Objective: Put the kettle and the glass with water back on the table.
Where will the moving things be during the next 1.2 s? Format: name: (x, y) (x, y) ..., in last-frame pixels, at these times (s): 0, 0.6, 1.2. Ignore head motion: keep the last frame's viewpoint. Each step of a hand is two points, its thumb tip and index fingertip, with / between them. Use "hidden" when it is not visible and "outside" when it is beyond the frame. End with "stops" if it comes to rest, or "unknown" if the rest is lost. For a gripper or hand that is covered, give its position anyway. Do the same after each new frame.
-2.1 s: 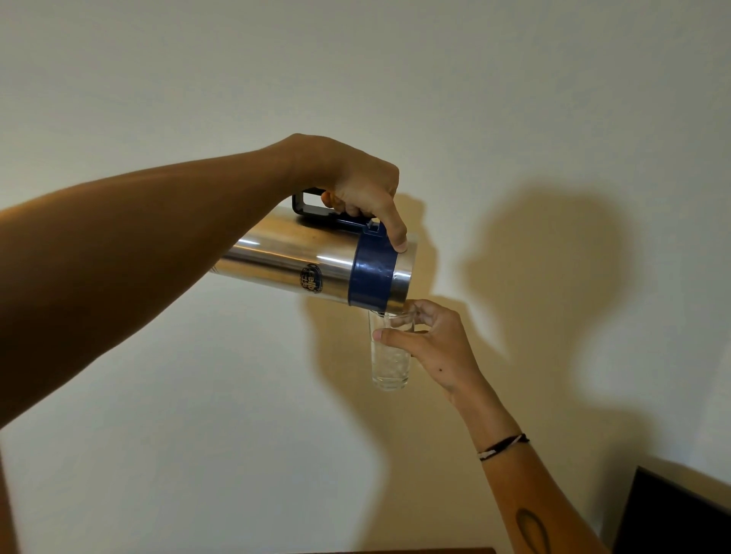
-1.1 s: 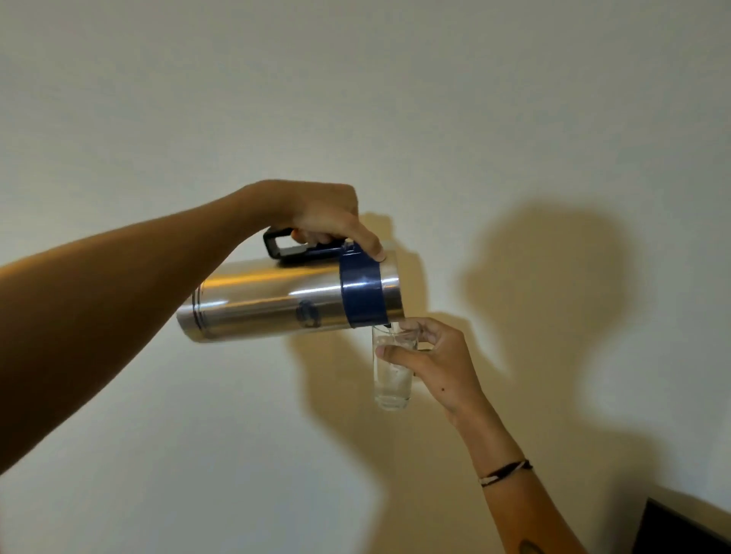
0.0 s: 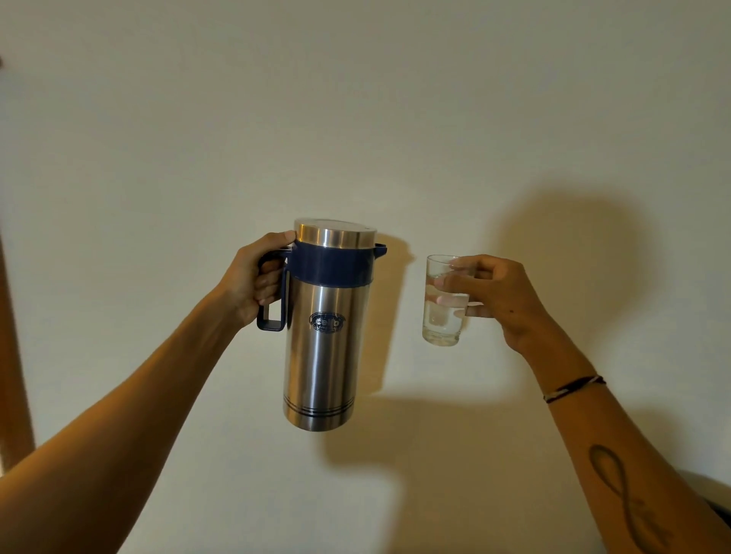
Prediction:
steel kettle with blue band: (327, 324) outside outside
clear drinking glass: (445, 300) outside outside
left hand: (290, 234)/(265, 267) (240, 543)/outside outside
right hand: (440, 286)/(450, 270) outside/(404, 546) outside

